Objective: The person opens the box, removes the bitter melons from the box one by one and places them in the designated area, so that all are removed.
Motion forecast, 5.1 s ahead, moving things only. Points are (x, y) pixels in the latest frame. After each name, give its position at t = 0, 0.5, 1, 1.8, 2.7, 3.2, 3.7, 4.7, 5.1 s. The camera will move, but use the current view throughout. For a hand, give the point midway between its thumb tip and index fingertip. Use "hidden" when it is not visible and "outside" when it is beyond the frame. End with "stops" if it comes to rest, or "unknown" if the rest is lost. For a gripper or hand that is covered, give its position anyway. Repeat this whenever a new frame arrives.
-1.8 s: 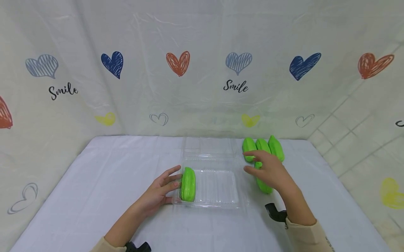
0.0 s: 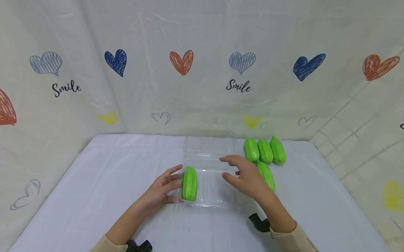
green bitter melon: (190, 184) (190, 184) (190, 184) (190, 184) (192, 184) (193, 184) (196, 181) (206, 169) (213, 164)
right hand: (227, 168) (217, 171) (207, 172) (194, 178) (193, 184) (194, 184) (197, 182) (209, 171) (216, 164)

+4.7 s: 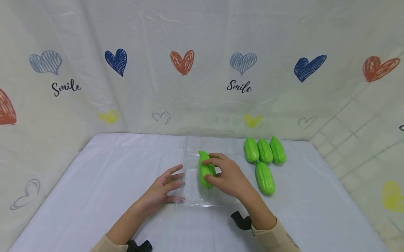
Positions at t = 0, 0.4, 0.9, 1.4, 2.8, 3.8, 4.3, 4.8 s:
green bitter melon: (206, 169) (213, 164) (220, 160) (231, 163) (256, 166) (266, 169) (270, 168) (271, 168)
right hand: (209, 171) (216, 165) (222, 162) (234, 165) (259, 168) (270, 169) (275, 168) (276, 167)

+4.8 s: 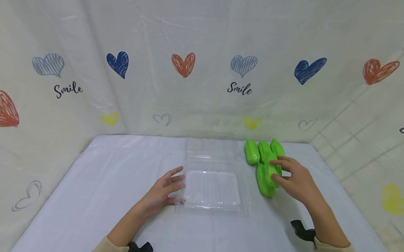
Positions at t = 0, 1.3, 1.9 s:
green bitter melon: (272, 170) (282, 178) (282, 182)
right hand: (277, 169) (287, 177) (286, 181)

